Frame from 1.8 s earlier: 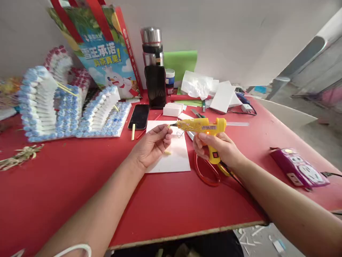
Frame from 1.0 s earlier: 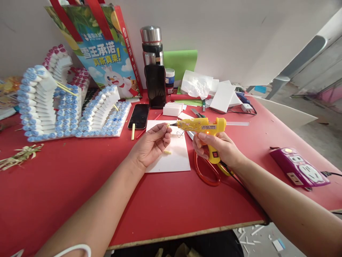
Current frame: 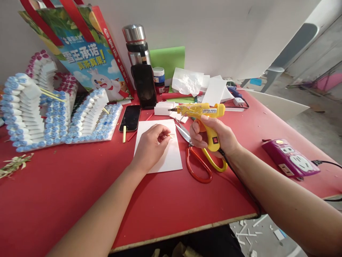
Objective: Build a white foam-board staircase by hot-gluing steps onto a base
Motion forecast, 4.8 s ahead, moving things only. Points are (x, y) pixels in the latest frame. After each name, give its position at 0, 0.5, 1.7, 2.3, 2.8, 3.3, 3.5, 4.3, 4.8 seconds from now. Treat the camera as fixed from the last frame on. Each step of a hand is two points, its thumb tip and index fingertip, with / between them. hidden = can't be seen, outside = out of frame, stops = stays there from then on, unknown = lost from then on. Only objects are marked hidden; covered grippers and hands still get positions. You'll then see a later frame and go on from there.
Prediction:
yellow hot glue gun: (205, 114) (211, 110) stops
left hand: (169, 137)/(171, 136) (169, 136)/(172, 137) (171, 137)/(173, 139) (171, 137)/(174, 138) (171, 138)/(174, 140) (170, 139)/(173, 141) (171, 139)/(174, 142) (168, 139)/(174, 136) (173, 137)/(177, 139)
right hand: (200, 116)/(200, 133) (206, 110)/(205, 126) (209, 106)/(206, 120) (209, 107)/(206, 120) stops

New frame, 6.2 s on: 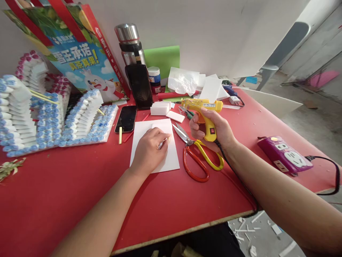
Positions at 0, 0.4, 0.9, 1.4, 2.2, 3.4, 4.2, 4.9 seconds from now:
left hand: (166, 139)/(173, 138) (163, 139)/(171, 136) (161, 140)/(173, 139) (162, 140)/(173, 140) (162, 139)/(173, 139) (159, 140)/(172, 139) (160, 140)/(172, 138) (154, 149)/(157, 149)

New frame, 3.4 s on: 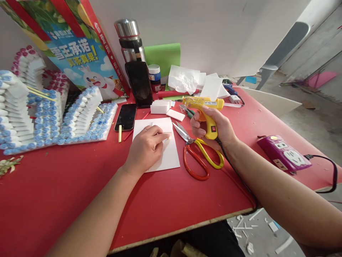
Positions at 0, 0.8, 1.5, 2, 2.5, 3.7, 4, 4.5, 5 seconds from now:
yellow hot glue gun: (206, 107) (206, 108) (208, 105) (207, 106) (204, 107) (221, 120) (234, 122) (240, 119) (238, 121)
short yellow stick piece: hidden hidden (158, 152) (153, 140) (148, 127) (150, 131) (151, 131) (152, 133) (146, 128)
left hand: (159, 138)/(172, 138) (160, 138)/(173, 136) (155, 147)/(158, 147) (158, 148)/(158, 156) (152, 129)/(150, 126) (156, 134)/(150, 134) (157, 135)/(152, 134) (158, 137)/(153, 135) (149, 130)/(150, 130)
right hand: (202, 107)/(200, 118) (201, 106)/(200, 119) (204, 105)/(201, 117) (204, 106)/(200, 118) (201, 106)/(195, 118) (219, 110)/(213, 123) (235, 110)/(225, 121) (230, 117)/(229, 128) unknown

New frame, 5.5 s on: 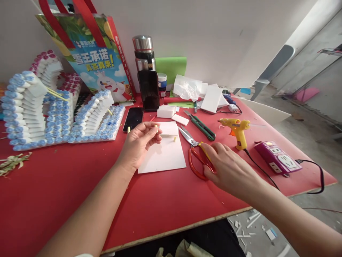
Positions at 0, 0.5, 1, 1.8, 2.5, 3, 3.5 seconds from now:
scissors with red and yellow handles: (197, 148) (202, 146) (201, 136) (200, 128) stops
short yellow stick piece: (159, 126) (156, 127) (158, 126) (159, 129) (163, 135) stops
left hand: (159, 128)/(158, 127) (159, 129)/(158, 129) (160, 129)/(160, 129) (162, 131)/(158, 131) (162, 138)/(162, 140) stops
right hand: (208, 163)/(204, 148) (208, 158)/(204, 145) (188, 151)/(195, 126) (186, 141)/(193, 120) (188, 138)/(191, 122) (186, 139)/(191, 123) (186, 140)/(190, 123)

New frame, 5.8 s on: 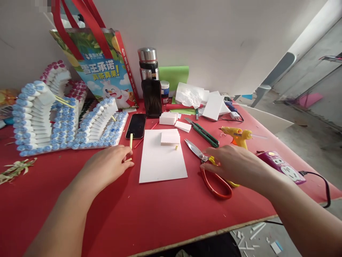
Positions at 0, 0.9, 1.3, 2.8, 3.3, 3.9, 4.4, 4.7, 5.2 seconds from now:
yellow hot glue gun: (239, 136) (239, 136) (239, 136) (239, 136) (243, 140) (239, 137) (240, 125) (241, 111) (183, 144)
scissors with red and yellow handles: (208, 163) (208, 179) stops
white foam-board base with steps: (162, 154) (162, 156) (154, 160) (167, 163) stops
short yellow stick piece: (176, 147) (176, 147) (170, 149) (153, 156) stops
left hand: (132, 161)/(126, 163) (155, 131)/(159, 132) unknown
right hand: (205, 163)/(215, 165) (180, 181)/(189, 178) (184, 178)/(192, 176) (214, 156)/(211, 155) (242, 145)/(251, 149) (242, 146)/(247, 145) unknown

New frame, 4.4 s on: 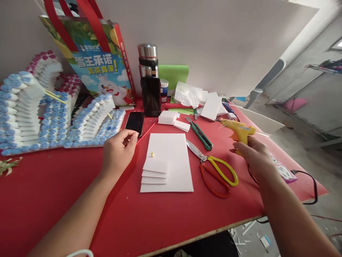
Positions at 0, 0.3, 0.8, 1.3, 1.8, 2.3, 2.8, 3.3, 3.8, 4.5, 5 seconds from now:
yellow hot glue gun: (239, 125) (242, 111) (183, 143) (181, 146) (185, 141) (188, 140) (185, 143) stops
white foam-board base with steps: (167, 161) (167, 161) (167, 161) (167, 161) (176, 165) (177, 164) (171, 163) stops
short yellow stick piece: (152, 154) (152, 154) (152, 154) (152, 154) (152, 154) (160, 155) (155, 155) stops
left hand: (137, 136)/(137, 139) (143, 142)/(143, 147) (147, 146)/(147, 150) (150, 147)/(149, 152) (154, 146)/(149, 154) (158, 145)/(149, 146) (155, 145)/(149, 139) stops

